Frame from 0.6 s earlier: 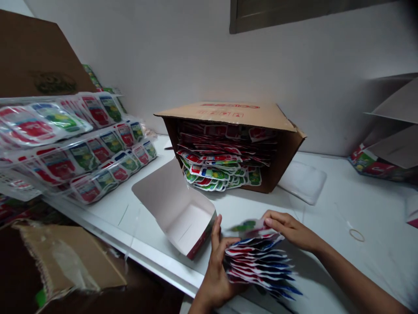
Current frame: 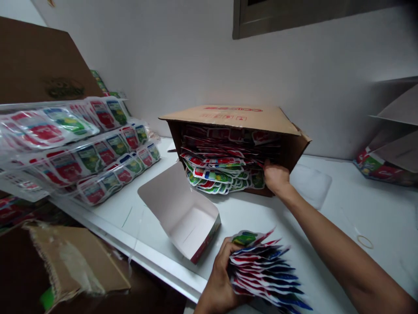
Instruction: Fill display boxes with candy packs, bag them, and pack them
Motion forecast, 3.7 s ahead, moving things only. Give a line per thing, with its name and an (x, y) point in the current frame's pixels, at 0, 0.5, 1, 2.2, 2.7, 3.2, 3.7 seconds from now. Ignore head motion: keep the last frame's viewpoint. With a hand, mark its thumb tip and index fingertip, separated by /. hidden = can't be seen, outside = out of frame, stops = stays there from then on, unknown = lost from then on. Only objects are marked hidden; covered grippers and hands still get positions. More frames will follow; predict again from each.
stack of red and green candy packs: (263, 270) (264, 272) (265, 271) (265, 272) (265, 265) (261, 249) (268, 257)
single candy pack: (263, 166) (260, 215) (246, 238) (240, 228) hidden hidden hidden
left hand: (257, 292)/(247, 259) (258, 293)/(247, 260) (258, 292)/(250, 254) (261, 298)/(249, 252) (258, 291)/(247, 253) (257, 268)/(232, 231) (259, 284)/(240, 236)
right hand: (264, 172)/(266, 162) (269, 210)/(269, 214) (231, 232)/(239, 235) (261, 230)/(265, 226) (257, 211)/(252, 230) outside/(285, 231) (275, 286)/(274, 231)

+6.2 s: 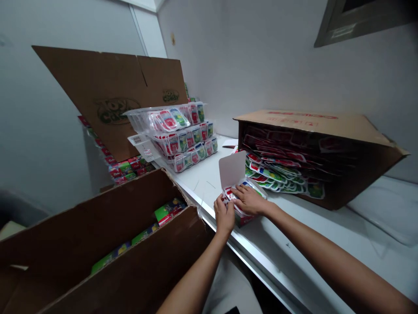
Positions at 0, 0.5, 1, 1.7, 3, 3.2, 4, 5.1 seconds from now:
stack of red and green candy packs: (239, 194) (245, 198) (270, 196) (276, 212) (277, 215) hidden hidden hidden
Cola and Sprite display box: (243, 206) (248, 209) (272, 219) (278, 221) (280, 226) (277, 218) (289, 238) (291, 242)
left hand: (230, 201)/(224, 194) (229, 194)/(236, 193) (243, 206)/(246, 199) (240, 204)/(245, 205) (261, 246)/(267, 211) (266, 222)/(266, 213) (278, 214)/(273, 212) (279, 216)/(271, 212)
right hand: (233, 200)/(231, 189) (248, 211)/(240, 191) (266, 221)/(257, 199) (293, 201)/(290, 191) (309, 262)/(291, 219) (290, 236)/(287, 226) (306, 239)/(299, 215) (289, 219)/(282, 212)

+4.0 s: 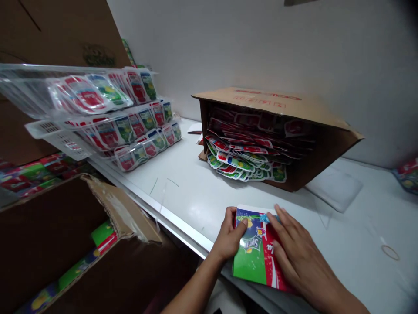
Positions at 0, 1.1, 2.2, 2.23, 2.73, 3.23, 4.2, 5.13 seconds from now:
Cola and Sprite display box: (260, 249) (262, 254) (267, 250) (267, 251) (277, 269) (289, 243) (304, 243) (306, 256)
clear plastic bag: hidden hidden hidden hidden hidden hidden (388, 178) (377, 164)
left hand: (248, 219)/(242, 215) (249, 222)/(240, 215) (253, 209)/(249, 216) (253, 209)/(250, 216) (260, 223)/(253, 206) (285, 222)/(284, 223) (301, 217)/(296, 225) (316, 182)/(295, 186)
right hand: (276, 243)/(268, 216) (259, 222)/(251, 214) (271, 214)/(269, 214) (272, 214)/(270, 211) (319, 246)/(299, 231) (332, 272)/(330, 244) (410, 177)/(403, 176) unknown

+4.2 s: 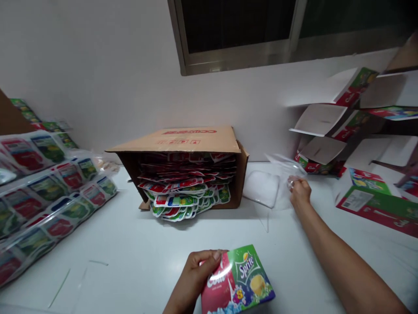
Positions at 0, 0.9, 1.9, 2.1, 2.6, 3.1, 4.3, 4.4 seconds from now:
Cola and Sprite display box: (235, 281) (239, 298) (239, 298) (239, 298) (239, 298) (239, 298) (239, 289) (240, 289)
clear plastic bag: (287, 177) (238, 192) (226, 194) (225, 191) (224, 222) (242, 241) outside outside
left hand: (224, 254)/(232, 259) (207, 222)/(205, 226) (214, 209)/(200, 195) (203, 201)/(197, 185) (203, 232)/(205, 215) outside/(211, 296) outside/(207, 268) outside/(209, 271)

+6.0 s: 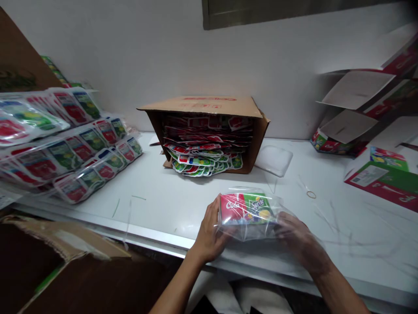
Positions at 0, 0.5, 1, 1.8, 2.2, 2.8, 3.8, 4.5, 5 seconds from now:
Cola and Sprite display box: (247, 214) (248, 214) (246, 213) (247, 212) (236, 202) stops
clear plastic bag: (256, 225) (253, 223) (255, 216) (247, 214) (236, 205) (237, 218) stops
left hand: (233, 230)/(219, 197) (233, 235)/(219, 191) (229, 235)/(224, 202) (235, 239)/(224, 204) (228, 198)/(221, 192) (226, 218)/(216, 223) (213, 241)/(211, 252) (208, 252)/(215, 258) (207, 248)/(212, 258)
right hand: (277, 220)/(275, 223) (281, 232)/(276, 194) (264, 229)/(263, 202) (259, 238)/(253, 215) (258, 201)/(258, 193) (258, 218)/(261, 225) (273, 247)/(273, 242) (215, 258)/(215, 262) unknown

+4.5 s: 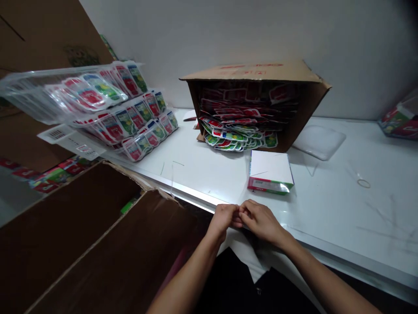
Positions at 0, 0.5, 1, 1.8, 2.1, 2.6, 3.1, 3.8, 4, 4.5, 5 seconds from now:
clear plastic bag: (266, 188) (269, 187) (269, 186) (270, 176) (271, 174) (270, 175) (273, 180) (273, 180) (274, 180) (276, 178) (275, 181)
left hand: (240, 208)/(245, 214) (238, 205)/(241, 214) (233, 190)/(253, 190) (250, 194)/(259, 190) (255, 190)/(261, 184) (259, 196)/(266, 190) (262, 198)/(272, 193) (248, 184)/(254, 180) (246, 181)/(250, 183) (251, 185)/(256, 183) (252, 187)/(258, 187)

